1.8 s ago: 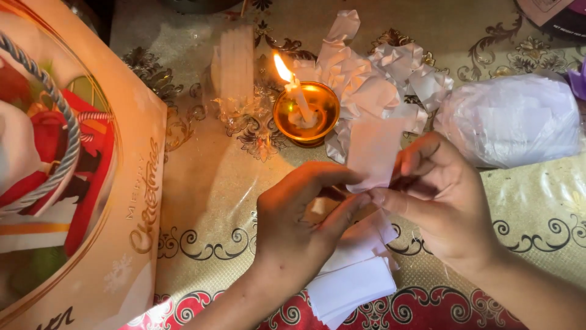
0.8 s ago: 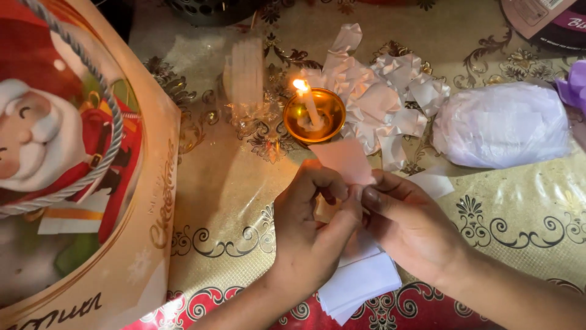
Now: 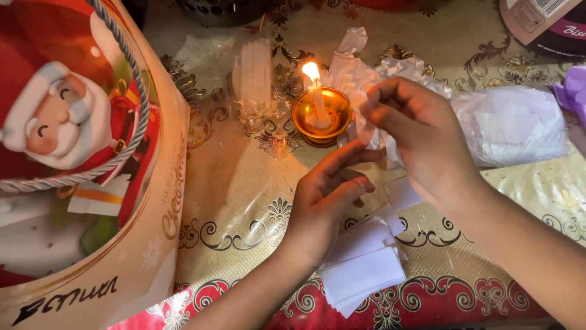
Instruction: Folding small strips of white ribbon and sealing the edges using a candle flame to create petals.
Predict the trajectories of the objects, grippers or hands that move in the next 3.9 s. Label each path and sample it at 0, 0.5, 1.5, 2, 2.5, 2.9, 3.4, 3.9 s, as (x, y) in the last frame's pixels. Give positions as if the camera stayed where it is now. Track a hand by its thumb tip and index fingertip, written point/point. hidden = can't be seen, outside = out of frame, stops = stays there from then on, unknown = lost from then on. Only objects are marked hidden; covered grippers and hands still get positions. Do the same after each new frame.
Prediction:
small white ribbon strip: (364, 124) (341, 101) (339, 102) (341, 105) (354, 112) (355, 147) (352, 180) (348, 183)
left hand: (365, 186)/(369, 142) (362, 190)/(369, 143) (364, 189)/(372, 144) (364, 189)/(371, 144) (361, 184)/(372, 150) (381, 187)/(370, 149) (386, 190)/(374, 182) (360, 176)/(368, 181)
right hand: (365, 109)/(368, 106) (336, 81)/(339, 86) (332, 85)/(335, 89) (332, 87)/(335, 93) (352, 101)/(353, 101) (401, 164)/(393, 154) (399, 185)/(391, 177) (390, 191)/(384, 181)

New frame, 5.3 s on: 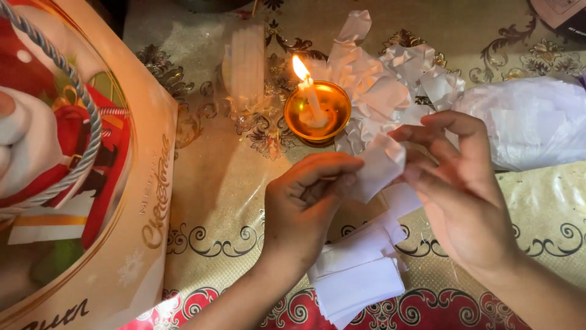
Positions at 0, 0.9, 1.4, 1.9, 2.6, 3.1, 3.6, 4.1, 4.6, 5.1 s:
small white ribbon strip: (377, 168) (380, 159) (392, 156) (390, 157) (385, 178) (348, 174) (364, 173) (339, 105) (317, 76) (318, 83)
left hand: (351, 177)/(357, 164) (363, 187)/(365, 158) (363, 192)/(375, 164) (376, 206)/(366, 169) (380, 200)/(365, 196) (365, 198)/(328, 184) (359, 179)/(351, 186) (360, 176)/(370, 194) (362, 177)/(373, 196) (362, 178)/(373, 198)
right hand: (413, 175)/(429, 126) (385, 188)/(388, 179) (392, 183)/(422, 162) (393, 188)/(418, 153) (394, 207)/(428, 150) (375, 210)/(378, 187) (380, 200)/(381, 201) (339, 102)/(351, 105) (323, 75)/(330, 73) (324, 82)/(327, 84)

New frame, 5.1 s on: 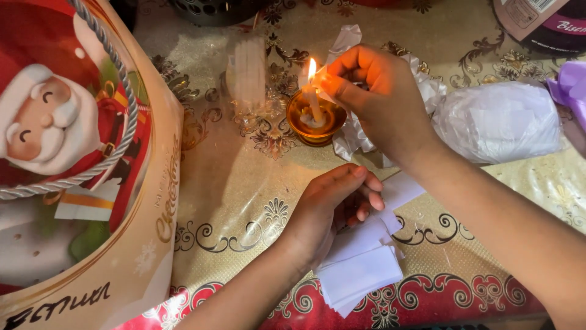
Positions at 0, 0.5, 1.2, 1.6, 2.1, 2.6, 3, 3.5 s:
small white ribbon strip: (322, 84) (322, 85) (354, 108) (360, 167) (359, 175) (353, 172) (350, 170) (349, 167)
left hand: (364, 170)/(374, 188) (363, 169)/(375, 188) (353, 160)/(381, 161) (358, 167)/(354, 171) (369, 176)/(355, 175) (351, 166)/(348, 155) (368, 182)/(347, 164) (366, 180)/(346, 155)
right hand: (328, 83)/(330, 85) (323, 83)/(328, 85) (355, 109)/(361, 111) (389, 186)/(385, 173) (385, 189)/(386, 182) (381, 187)/(384, 180) stops

